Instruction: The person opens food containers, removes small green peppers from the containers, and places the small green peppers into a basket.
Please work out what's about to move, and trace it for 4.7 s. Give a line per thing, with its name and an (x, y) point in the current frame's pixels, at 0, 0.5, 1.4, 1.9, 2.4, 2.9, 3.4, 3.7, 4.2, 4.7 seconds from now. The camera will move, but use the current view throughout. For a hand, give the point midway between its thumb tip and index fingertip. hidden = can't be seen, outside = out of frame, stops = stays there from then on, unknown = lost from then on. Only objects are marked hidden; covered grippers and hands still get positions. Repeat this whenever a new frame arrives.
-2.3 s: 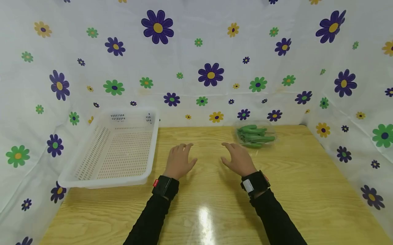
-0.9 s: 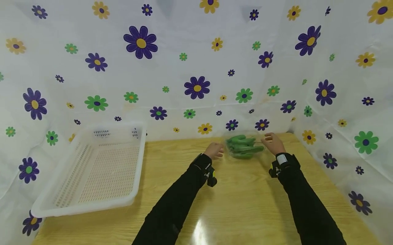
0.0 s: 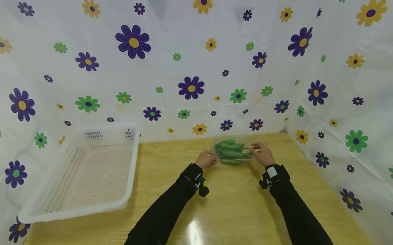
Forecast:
clear plastic clamshell container: (233, 152) (217, 159) (198, 181) (198, 183) (197, 182) (198, 181) stops
small green pepper: (228, 142) (213, 149) (195, 170) stops
left hand: (208, 152) (193, 162) (171, 187) (170, 190) (173, 196) (175, 199) stops
right hand: (242, 145) (229, 155) (213, 177) (213, 176) (173, 194) (173, 197) stops

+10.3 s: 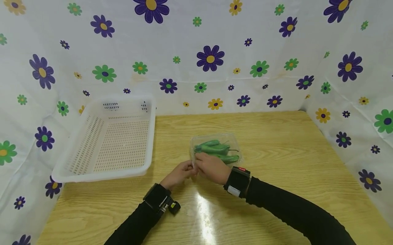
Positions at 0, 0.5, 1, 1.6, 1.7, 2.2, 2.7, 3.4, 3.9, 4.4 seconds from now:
left hand: (192, 167) (191, 165) (192, 166) (193, 168) (193, 168) (200, 173) (217, 173) (227, 168) stops
right hand: (191, 166) (191, 163) (191, 163) (223, 161) (225, 162) (227, 165) (232, 164) (232, 165) (232, 165) (225, 163)

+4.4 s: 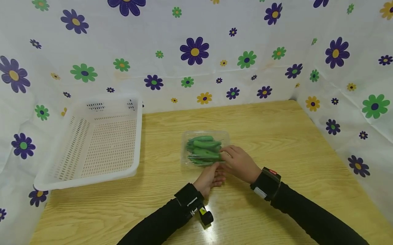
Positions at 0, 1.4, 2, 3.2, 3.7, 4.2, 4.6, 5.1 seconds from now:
left hand: (215, 163) (215, 162) (215, 162) (215, 162) (216, 163) (217, 166) (201, 159) (178, 152)
right hand: (215, 159) (211, 157) (211, 157) (210, 159) (211, 151) (212, 154) (212, 135) (209, 106)

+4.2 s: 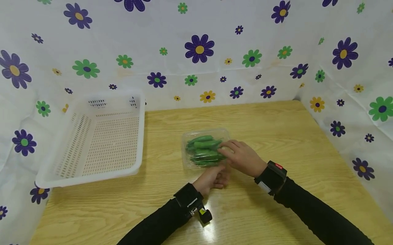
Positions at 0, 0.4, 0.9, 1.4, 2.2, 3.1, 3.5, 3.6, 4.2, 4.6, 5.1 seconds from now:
small green pepper: (204, 139) (204, 139) (204, 139) (204, 139) (204, 139) (208, 138) (212, 143) stops
left hand: (220, 166) (204, 160) (181, 151) (180, 154) (181, 156) (197, 146) (202, 142) (203, 143) stops
right hand: (215, 153) (216, 135) (213, 105) (210, 108) (210, 119) (223, 161) stops

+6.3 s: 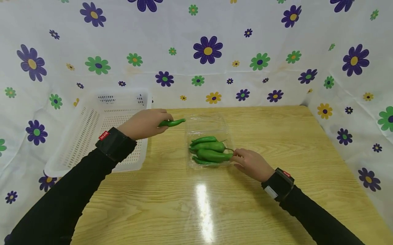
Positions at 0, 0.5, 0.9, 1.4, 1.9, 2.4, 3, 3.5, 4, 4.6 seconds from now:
small green pepper: (173, 123) (140, 128) (124, 126) (129, 134) (132, 140) stops
left hand: (166, 127) (135, 131) (121, 130) (125, 137) (127, 142) (128, 143) (129, 144) (129, 144) (126, 140) (131, 136)

